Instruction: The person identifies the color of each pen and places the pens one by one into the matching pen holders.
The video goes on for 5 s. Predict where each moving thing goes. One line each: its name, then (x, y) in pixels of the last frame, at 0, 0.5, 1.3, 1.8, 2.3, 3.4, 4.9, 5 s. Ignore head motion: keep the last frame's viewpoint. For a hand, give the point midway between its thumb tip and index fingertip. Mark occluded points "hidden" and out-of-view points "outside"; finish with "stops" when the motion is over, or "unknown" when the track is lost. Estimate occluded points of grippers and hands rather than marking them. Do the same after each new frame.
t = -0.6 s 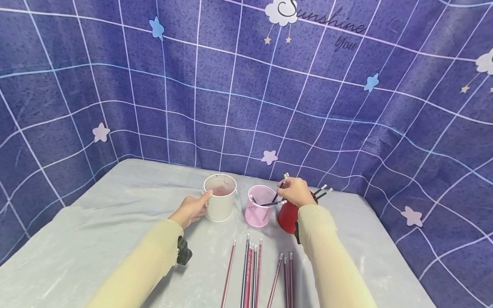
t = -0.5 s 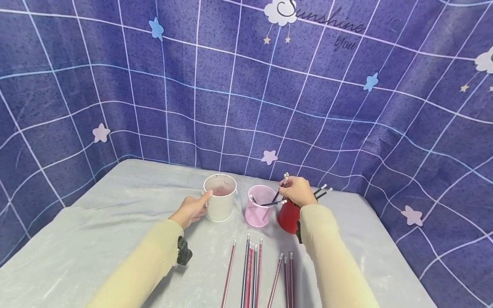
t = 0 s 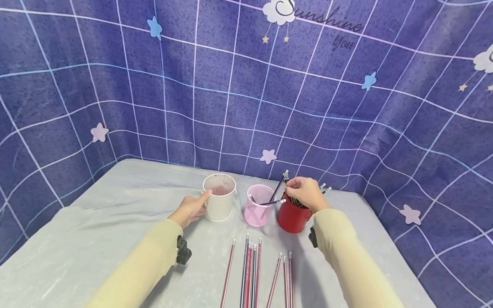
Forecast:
dark blue pencil: (253, 278) (253, 278) (253, 278) (253, 278) (252, 277) (255, 274) (281, 226) (280, 219)
right hand: (281, 189) (281, 205) (266, 250) (255, 269) (252, 270) (251, 264) (272, 206) (273, 201)

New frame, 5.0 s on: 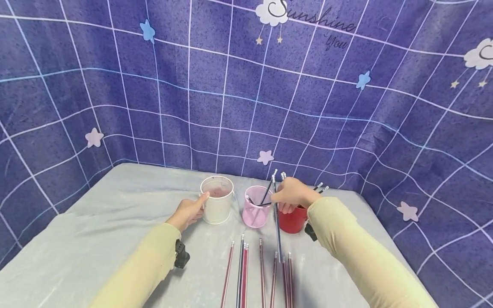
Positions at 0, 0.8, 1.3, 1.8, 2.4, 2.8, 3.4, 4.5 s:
dark blue pencil: (277, 220) (290, 165) (300, 162) (285, 183) (277, 192) (273, 196) (271, 191) (271, 191)
right hand: (270, 202) (294, 161) (305, 158) (291, 174) (279, 187) (273, 193) (288, 178) (237, 259)

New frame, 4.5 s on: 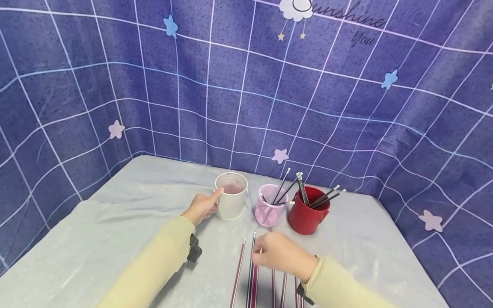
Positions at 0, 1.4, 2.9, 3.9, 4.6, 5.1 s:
dark blue pencil: (250, 272) (249, 270) (260, 260) (273, 219) (279, 176) (280, 157)
right hand: (250, 257) (249, 272) (255, 261) (260, 216) (267, 180) (268, 159)

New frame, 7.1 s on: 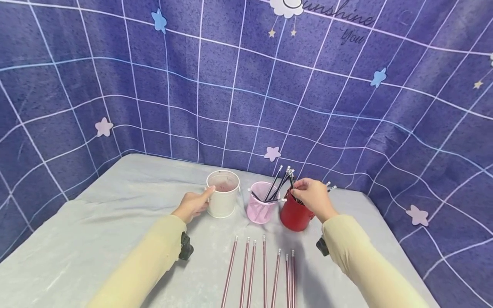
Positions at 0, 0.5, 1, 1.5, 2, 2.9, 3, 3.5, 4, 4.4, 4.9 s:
red striped pencil: (293, 281) (293, 281) (293, 281) (291, 282) (291, 280) (291, 279) (292, 279) (294, 277) (294, 268) (298, 260) (304, 242)
right hand: (288, 190) (275, 227) (294, 276) (291, 281) (288, 280) (289, 281) (289, 280) (290, 280) (289, 261) (291, 246) (295, 228)

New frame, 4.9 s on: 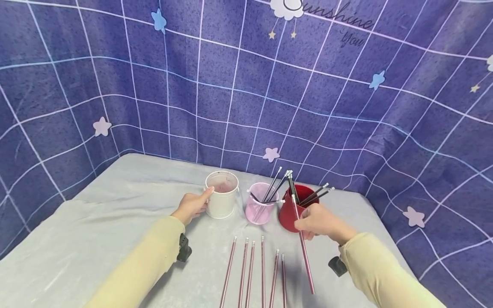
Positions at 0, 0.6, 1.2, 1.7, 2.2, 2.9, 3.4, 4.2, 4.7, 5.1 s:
red striped pencil: (303, 244) (282, 199) (260, 160) (246, 162) (237, 166) (232, 177) (232, 181) (238, 181) stops
right hand: (294, 229) (281, 193) (258, 160) (242, 161) (232, 165) (228, 177) (228, 184) (256, 178) (263, 213) (275, 242)

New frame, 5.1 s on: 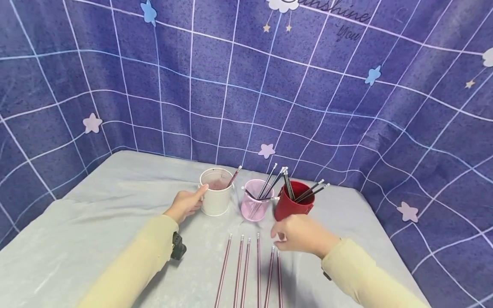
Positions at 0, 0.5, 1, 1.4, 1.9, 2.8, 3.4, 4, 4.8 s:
red striped pencil: (280, 281) (280, 281) (280, 281) (278, 280) (281, 281) (287, 263) (297, 241) (301, 211) (297, 181)
right hand: (270, 240) (282, 276) (279, 283) (278, 283) (278, 279) (282, 246) (287, 230) (292, 209) (291, 181)

